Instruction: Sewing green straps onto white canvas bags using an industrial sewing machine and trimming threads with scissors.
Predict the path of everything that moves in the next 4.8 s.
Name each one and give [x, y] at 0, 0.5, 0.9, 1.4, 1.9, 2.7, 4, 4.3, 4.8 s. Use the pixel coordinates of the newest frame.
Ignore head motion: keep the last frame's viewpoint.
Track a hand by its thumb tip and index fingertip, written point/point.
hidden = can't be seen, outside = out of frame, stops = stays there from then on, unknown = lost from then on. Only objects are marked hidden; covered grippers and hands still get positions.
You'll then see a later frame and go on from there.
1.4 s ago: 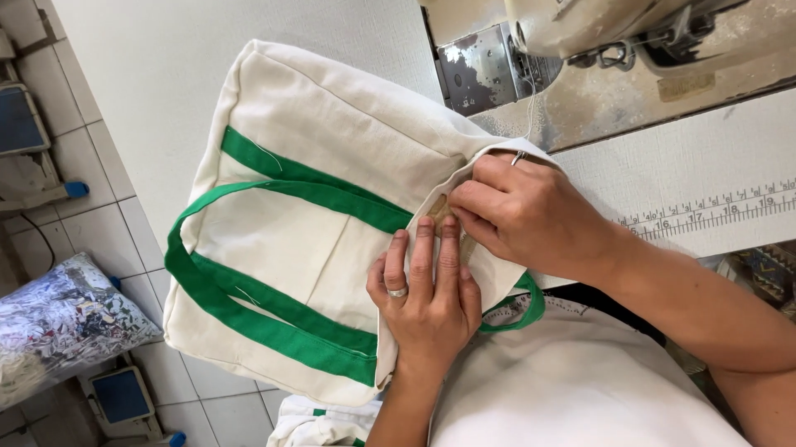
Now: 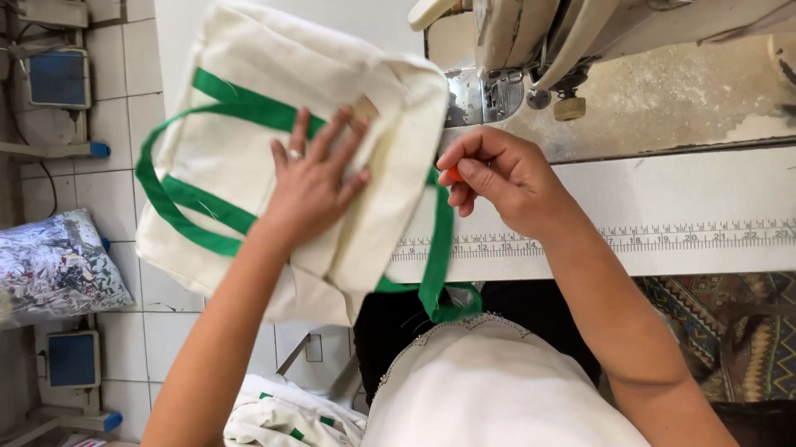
white canvas bag with green straps: [296, 161] [286, 145] [242, 172] [273, 183] [261, 209] [275, 209] [279, 204] [266, 207] [259, 212]
small brown cardboard template: [363, 112] [347, 79] hidden hidden hidden [304, 259] [306, 262] [301, 266] hidden
small orange marking pencil: [453, 174] hidden hidden hidden hidden hidden [338, 224] [305, 252] [286, 271]
left hand: [371, 172]/[369, 125] [357, 91]/[339, 75] [307, 137]/[313, 138] [323, 267]/[325, 276] [289, 263]/[300, 270] [328, 295]/[303, 271] [341, 292]/[308, 270] [323, 306]/[304, 273] [321, 313]/[303, 279]
right hand: [463, 164]/[444, 166] [418, 216]/[409, 198] [400, 229]/[403, 212] [372, 269]/[365, 252] [312, 248]/[310, 252] [325, 249]/[311, 243] [348, 239]/[320, 230] [310, 251]/[300, 251] [286, 272]/[286, 268]

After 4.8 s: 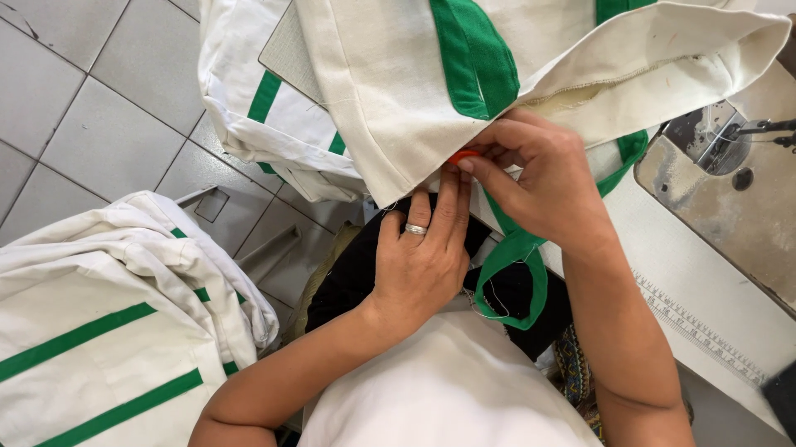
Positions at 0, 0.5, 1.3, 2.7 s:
white canvas bag with green straps: [504, 68] [500, 70] [515, 73] [544, 70]
small brown cardboard template: hidden hidden [461, 163] [487, 161]
small orange marking pencil: [463, 158] [450, 166] [569, 148] [563, 172]
left hand: [449, 226]/[460, 177] [448, 229]/[455, 183] [447, 240]/[462, 178] [486, 139]/[472, 156]
right hand: [463, 159]/[464, 155] [452, 163]/[454, 160] [587, 118]/[554, 134] [497, 161]/[514, 147]

